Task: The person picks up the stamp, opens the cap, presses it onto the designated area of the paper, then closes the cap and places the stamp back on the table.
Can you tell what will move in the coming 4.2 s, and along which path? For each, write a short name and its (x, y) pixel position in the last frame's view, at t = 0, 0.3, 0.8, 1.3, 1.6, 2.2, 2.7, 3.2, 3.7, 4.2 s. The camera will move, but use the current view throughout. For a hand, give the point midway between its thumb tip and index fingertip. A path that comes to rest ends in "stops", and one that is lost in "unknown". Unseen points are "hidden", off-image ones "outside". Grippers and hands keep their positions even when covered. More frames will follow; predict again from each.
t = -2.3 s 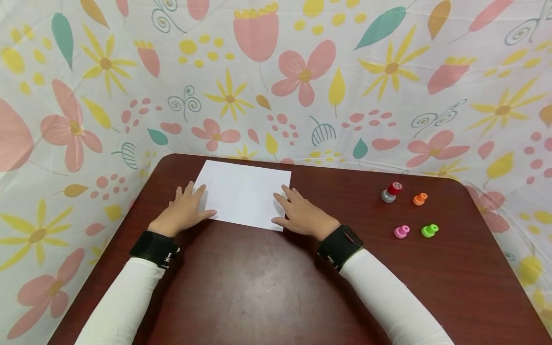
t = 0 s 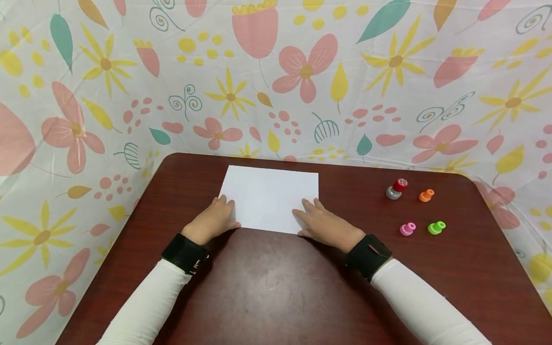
white sheet of paper: (270, 198) (280, 200) (296, 202) (310, 204) (317, 205) stops
left hand: (244, 215) (253, 217) (270, 220) (283, 223) (288, 225) (289, 226) (292, 226) (296, 215) (290, 222) (286, 225)
right hand: (305, 222) (316, 224) (335, 226) (349, 230) (356, 233) (358, 232) (362, 228) (394, 184) (400, 184) (403, 190)

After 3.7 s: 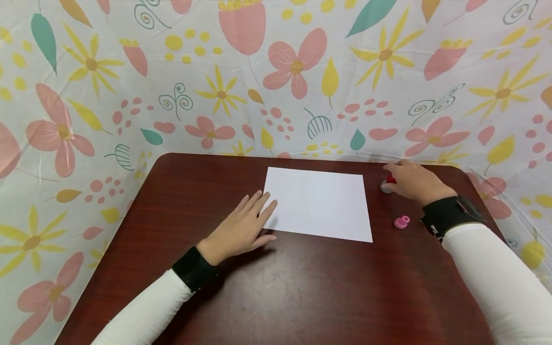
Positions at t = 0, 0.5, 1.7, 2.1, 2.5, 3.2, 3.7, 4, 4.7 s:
red and gray stamp: (392, 180) (389, 181) (336, 178) (317, 184) (311, 187) (308, 189) (326, 180) (306, 177) (283, 166)
gray stamp cap: (386, 188) (386, 190) (322, 179) (300, 185) (294, 187) (289, 188) (249, 171) (246, 170) (242, 170)
left hand: (284, 220) (281, 222) (296, 186) (305, 180) (307, 184) (304, 188) (261, 170) (257, 169) (254, 169)
right hand: (393, 178) (397, 184) (344, 181) (325, 187) (318, 189) (315, 192) (333, 181) (314, 178) (288, 164)

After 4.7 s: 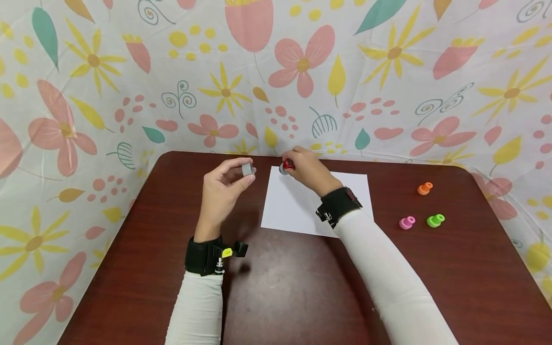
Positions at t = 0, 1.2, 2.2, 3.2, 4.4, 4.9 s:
red and gray stamp: (287, 166) (280, 164) (280, 165) (281, 165) (294, 159) (306, 177)
gray stamp cap: (248, 170) (246, 169) (248, 170) (249, 171) (252, 171) (264, 175)
left hand: (260, 169) (258, 169) (261, 169) (261, 170) (265, 171) (278, 175)
right hand: (292, 164) (287, 168) (288, 168) (287, 169) (300, 160) (313, 179)

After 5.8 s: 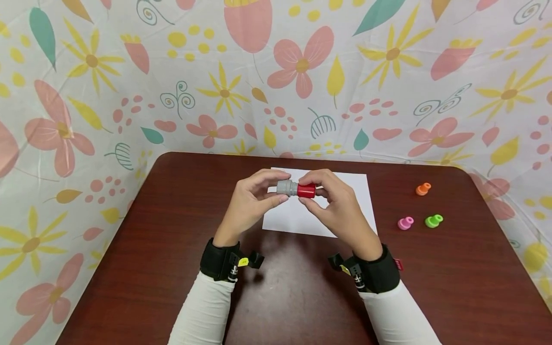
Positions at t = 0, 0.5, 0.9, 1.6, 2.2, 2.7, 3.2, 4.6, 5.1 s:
red and gray stamp: (303, 191) (304, 191) (301, 191) (256, 165) (214, 158) (210, 163) stops
gray stamp cap: (282, 187) (285, 188) (284, 190) (245, 170) (225, 171) (213, 171) stops
left hand: (297, 188) (299, 190) (302, 190) (266, 167) (229, 161) (221, 162) (219, 162) (254, 198) (264, 212)
right hand: (308, 192) (306, 193) (305, 192) (334, 186) (375, 192) (388, 196) (388, 188) (431, 184) (431, 189)

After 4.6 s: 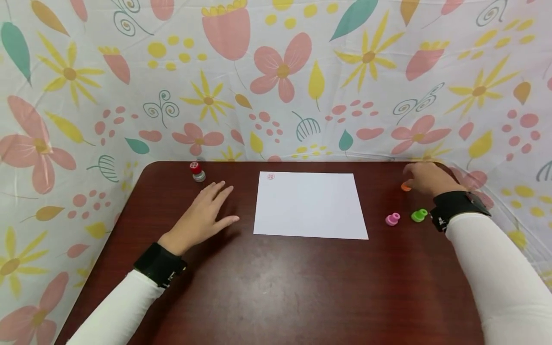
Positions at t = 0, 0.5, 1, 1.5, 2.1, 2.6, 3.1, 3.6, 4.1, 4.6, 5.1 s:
orange stamp: (407, 184) (406, 184) (405, 170) (386, 162) (352, 172) (322, 184) (312, 188) (308, 192) (308, 192) (302, 179) (293, 170)
orange stamp cap: (405, 188) (405, 187) (402, 174) (379, 165) (344, 172) (313, 184) (302, 187) (297, 191) (292, 189) (261, 177) (254, 175)
left hand: (242, 203) (253, 216) (257, 211) (261, 199) (285, 180) (305, 181) (312, 187) (311, 192) (305, 189) (274, 176) (266, 174)
right hand: (414, 180) (415, 185) (412, 172) (390, 164) (358, 174) (330, 186) (319, 191) (314, 196) (315, 195) (307, 182) (298, 172)

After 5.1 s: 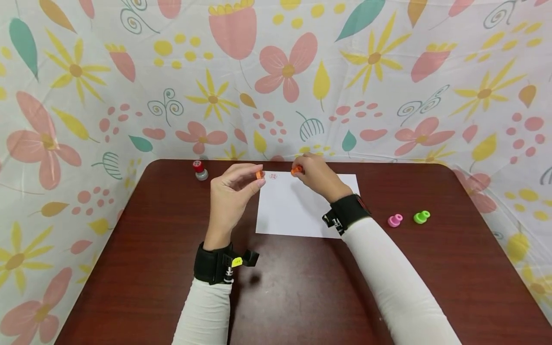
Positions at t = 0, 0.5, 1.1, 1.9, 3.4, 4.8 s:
orange stamp: (297, 170) (292, 171) (291, 174) (290, 174) (296, 163) (297, 187)
orange stamp cap: (260, 174) (253, 173) (252, 172) (252, 173) (256, 174) (284, 186)
left hand: (270, 174) (264, 172) (263, 173) (263, 173) (267, 173) (297, 187)
right hand: (301, 172) (300, 173) (301, 173) (298, 170) (302, 165) (304, 189)

